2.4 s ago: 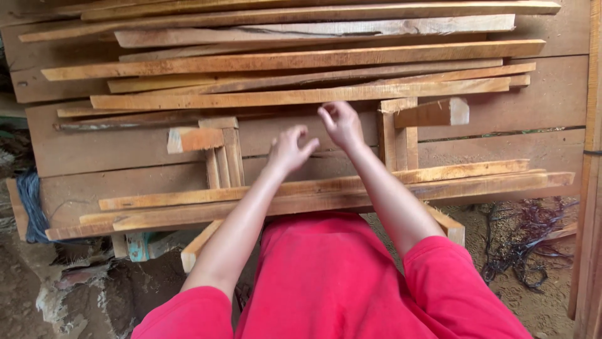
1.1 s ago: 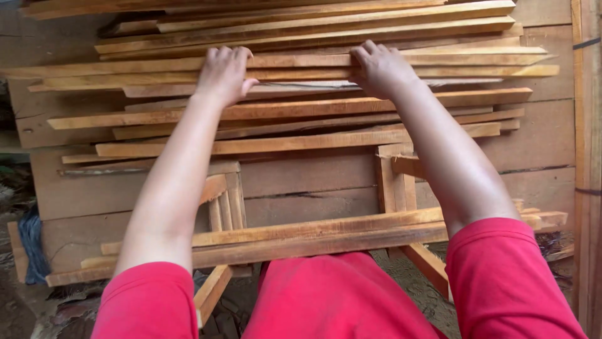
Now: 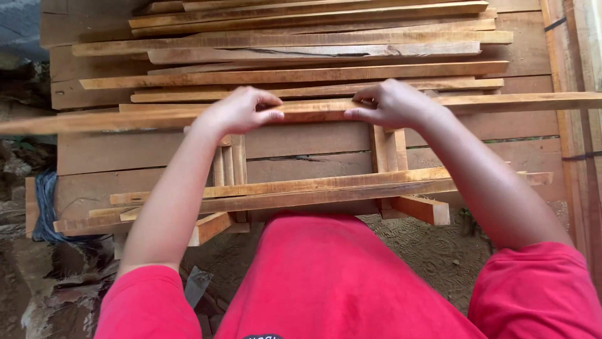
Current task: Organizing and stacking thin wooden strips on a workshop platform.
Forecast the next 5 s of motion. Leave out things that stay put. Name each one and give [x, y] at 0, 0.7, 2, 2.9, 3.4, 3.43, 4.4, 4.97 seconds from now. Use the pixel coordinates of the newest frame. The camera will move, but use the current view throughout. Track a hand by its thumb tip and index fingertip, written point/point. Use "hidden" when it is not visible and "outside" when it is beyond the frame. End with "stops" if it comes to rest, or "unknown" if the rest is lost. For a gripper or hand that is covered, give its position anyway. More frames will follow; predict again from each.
wooden strip with pointed bark ends: [306, 110] [293, 134] [305, 154] [307, 163] [306, 166] [306, 165] [306, 164] [308, 160]
left hand: [279, 118]/[279, 109] [287, 146]/[287, 129] [295, 159]/[293, 149] [300, 174]/[293, 157] [298, 177]/[296, 177] [298, 176]/[296, 177] [299, 173]/[295, 178] [299, 176]/[294, 182]
right hand: [350, 114]/[357, 106] [338, 144]/[337, 126] [326, 155]/[333, 147] [326, 164]/[334, 155] [322, 169]/[329, 158] [322, 168]/[329, 158] [308, 167]/[327, 163] [310, 163]/[322, 158]

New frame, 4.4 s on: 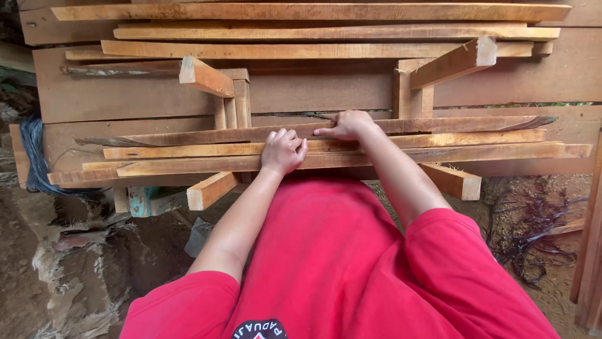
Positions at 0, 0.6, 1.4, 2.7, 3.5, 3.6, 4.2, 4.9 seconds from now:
left hand: [304, 140]/[299, 145] [303, 144]/[297, 150] [303, 144]/[300, 147] [302, 142]/[298, 131] [299, 143]/[296, 136] [299, 142]/[297, 135] [306, 156]/[298, 153] [291, 83]/[288, 86]
right hand: [315, 134]/[335, 131] [317, 131]/[330, 125] [309, 126]/[323, 123] [311, 141]/[329, 137] [327, 148]/[335, 131] [333, 154]/[340, 137] [331, 153]/[339, 136] [337, 68]/[341, 65]

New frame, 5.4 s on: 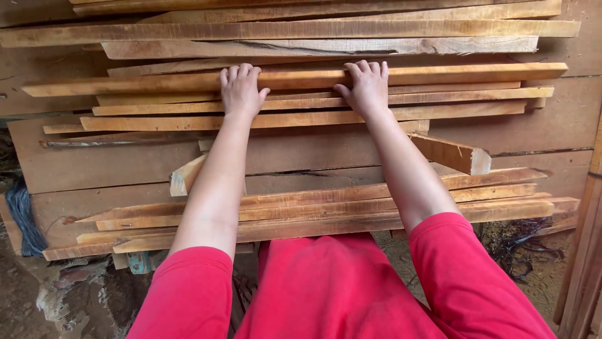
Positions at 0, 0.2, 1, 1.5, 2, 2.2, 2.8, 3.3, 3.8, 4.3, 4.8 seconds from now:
orange square-cut wooden strip: [296, 78] [305, 78] [325, 236] [318, 190] [300, 168] [312, 162] [314, 175] [314, 197] [314, 208] [316, 212] [315, 219]
left hand: [266, 88]/[255, 70] [259, 87]/[256, 74] [281, 254]/[270, 234] [281, 200]/[275, 181] [286, 179]/[285, 161] [285, 175]/[284, 158] [287, 176]/[286, 165] [290, 198]/[286, 189] [292, 209]/[287, 199] [292, 213]/[288, 212] [291, 211]/[289, 210]
right hand: [335, 85]/[350, 63] [339, 83]/[351, 74] [381, 239]/[394, 212] [360, 194]/[365, 178] [346, 174]/[346, 156] [345, 170]/[345, 152] [318, 178]/[325, 170] [325, 203]/[332, 190] [324, 212]/[328, 198] [326, 215]/[334, 206] [322, 223]/[329, 215]

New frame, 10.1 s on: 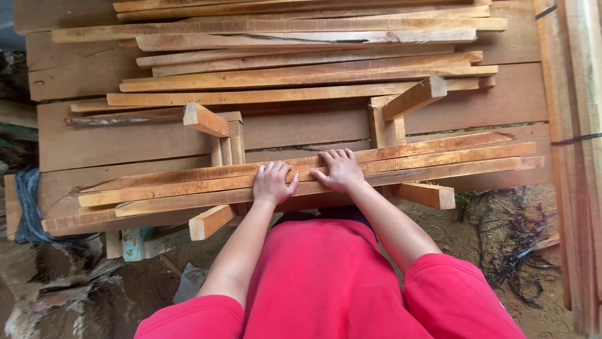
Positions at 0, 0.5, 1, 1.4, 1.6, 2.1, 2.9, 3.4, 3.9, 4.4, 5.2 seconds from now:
long tan wooden strip with a dark side: [280, 26] [280, 26] [280, 26] [286, 40] [283, 39] [287, 42] [300, 109] [301, 126] [307, 131] [311, 140] [311, 157]
left hand: [296, 177]/[289, 171] [292, 177]/[287, 173] [285, 90]/[282, 89] [262, 72]/[250, 48] [259, 72]/[249, 50] [256, 62]/[249, 50] [272, 125]/[272, 104] [277, 139]/[277, 125] [283, 137]/[276, 134] [294, 157]/[278, 139] [294, 175]/[280, 156]
right hand: [314, 171]/[320, 155] [302, 166]/[319, 165] [310, 80]/[313, 80] [317, 66]/[322, 41] [315, 67]/[322, 39] [324, 64]/[333, 50] [344, 120]/[346, 98] [332, 134]/[332, 117] [321, 133]/[328, 127] [323, 150]/[334, 133] [323, 162]/[328, 153]

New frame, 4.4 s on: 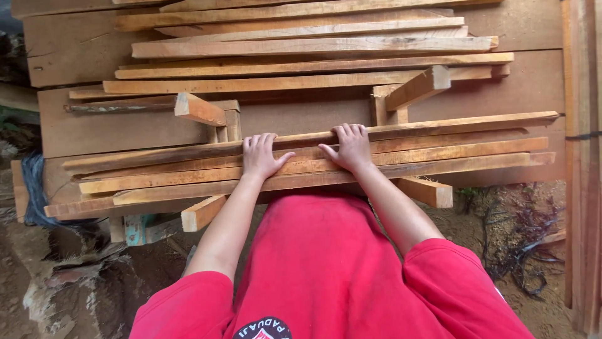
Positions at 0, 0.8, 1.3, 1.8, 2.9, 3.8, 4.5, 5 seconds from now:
long tan wooden strip with a dark side: [309, 138] [309, 156] stops
left hand: [292, 155]/[276, 137] [293, 173]/[279, 153] [293, 172]/[281, 153] stops
right hand: [322, 147]/[333, 131] [321, 160]/[327, 151] [319, 159]/[325, 148] [318, 158]/[324, 145] [313, 161]/[322, 145] [313, 159]/[320, 147] [307, 160]/[322, 149] [305, 161]/[324, 151]

